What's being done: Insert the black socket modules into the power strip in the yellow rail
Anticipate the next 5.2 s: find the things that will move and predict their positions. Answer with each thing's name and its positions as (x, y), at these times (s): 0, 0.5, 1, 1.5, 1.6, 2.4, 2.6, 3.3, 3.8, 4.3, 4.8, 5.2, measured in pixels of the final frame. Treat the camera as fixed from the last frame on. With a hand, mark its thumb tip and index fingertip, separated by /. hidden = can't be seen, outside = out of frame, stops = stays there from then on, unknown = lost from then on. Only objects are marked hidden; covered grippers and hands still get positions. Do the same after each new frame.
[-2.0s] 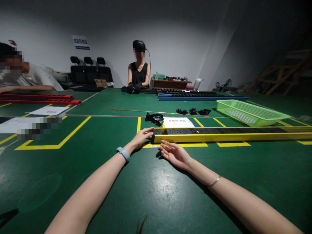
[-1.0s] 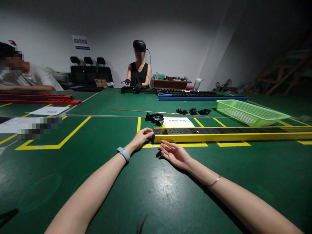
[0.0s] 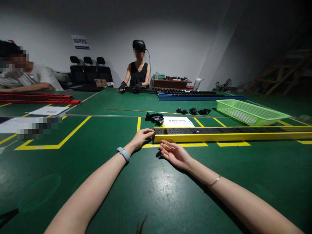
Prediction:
long yellow power strip rail: (229, 136) (229, 136) (229, 136) (231, 136) (231, 136) (229, 135) (229, 135) (231, 135) (236, 136) stops
left hand: (154, 133)/(155, 133) (155, 133)/(157, 132) (156, 134)/(158, 133) (157, 137)/(159, 133) (157, 137)/(159, 134) (161, 141)/(158, 143) (160, 139)/(156, 143) (160, 139)/(157, 143) (161, 140)/(160, 141) (161, 140)/(158, 143) stops
right hand: (167, 144)/(162, 141) (167, 144)/(162, 141) (167, 144)/(162, 141) (170, 143)/(166, 140) (175, 144)/(171, 140) (220, 135)/(215, 129) (221, 135)/(216, 129) (225, 134)/(220, 130) (215, 136)/(209, 130) (217, 135)/(213, 131) (217, 135)/(213, 131) (219, 134)/(215, 131)

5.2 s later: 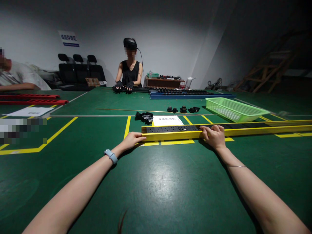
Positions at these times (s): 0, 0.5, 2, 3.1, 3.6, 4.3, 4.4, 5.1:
long yellow power strip rail: (217, 131) (217, 132) (209, 132) stops
right hand: (204, 131)/(202, 128) (208, 130)/(207, 127) (146, 139)/(144, 133) (148, 134)/(145, 133) (151, 132)/(150, 132) (151, 132)/(150, 132) (151, 131)/(150, 132) (153, 129)/(153, 131)

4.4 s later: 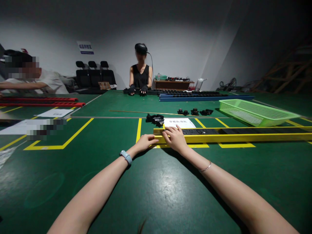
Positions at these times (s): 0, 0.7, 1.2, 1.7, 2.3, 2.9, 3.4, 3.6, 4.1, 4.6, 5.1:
right hand: (164, 134)/(163, 134) (166, 131)/(166, 134) (168, 131)/(168, 129) (171, 131)/(168, 128) (172, 132)/(168, 129) (171, 130)/(169, 126) (163, 121)/(163, 121) (163, 121)/(162, 121) stops

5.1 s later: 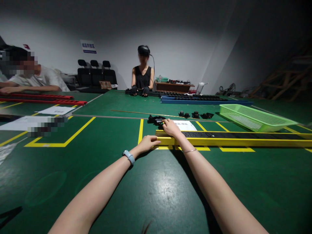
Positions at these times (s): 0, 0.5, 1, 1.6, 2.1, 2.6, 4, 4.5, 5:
black socket module: (161, 125) (162, 125) (163, 124) (162, 121) (154, 126) (152, 132) (151, 133) stops
left hand: (161, 142)/(157, 146) (161, 142)/(157, 146) (162, 142)/(158, 146) (158, 134)/(159, 140) (145, 125)/(152, 131) (153, 130)/(154, 129) (153, 131)/(153, 130) (154, 132)/(155, 132) (153, 130)/(152, 131)
right hand: (164, 124)/(162, 122) (163, 126)/(164, 127) (164, 125)/(165, 129) (167, 119)/(164, 122) (159, 122)/(159, 127) (157, 126)/(156, 131) (178, 130)/(177, 132) stops

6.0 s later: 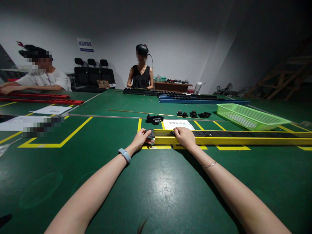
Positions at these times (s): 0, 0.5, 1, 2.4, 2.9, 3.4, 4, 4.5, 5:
black socket module: (151, 135) (151, 135) (151, 135) hidden (150, 134) (152, 134) (154, 133) (156, 133) (158, 133)

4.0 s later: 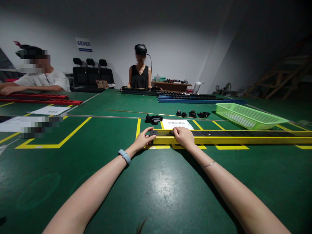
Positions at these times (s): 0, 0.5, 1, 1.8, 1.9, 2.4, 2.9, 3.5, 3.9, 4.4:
black socket module: (153, 133) (156, 133) (157, 133) (156, 133) (156, 133) (158, 133) (160, 133) (167, 133) stops
left hand: (156, 136)/(154, 128) (152, 135)/(154, 127) (154, 134)/(153, 131) (153, 135)/(154, 134) (154, 135)/(155, 134) (153, 137)/(156, 136) (153, 137)/(156, 136) (150, 135)/(152, 133) (149, 135)/(152, 130) (148, 128)/(151, 128)
right hand: (175, 130)/(175, 133) (175, 129)/(175, 133) (174, 130)/(172, 128) (159, 143)/(152, 135) (159, 142)/(152, 135) (158, 141)/(154, 134) (160, 138)/(159, 133) (158, 145)/(153, 144) (157, 147)/(153, 148) (157, 146)/(154, 144)

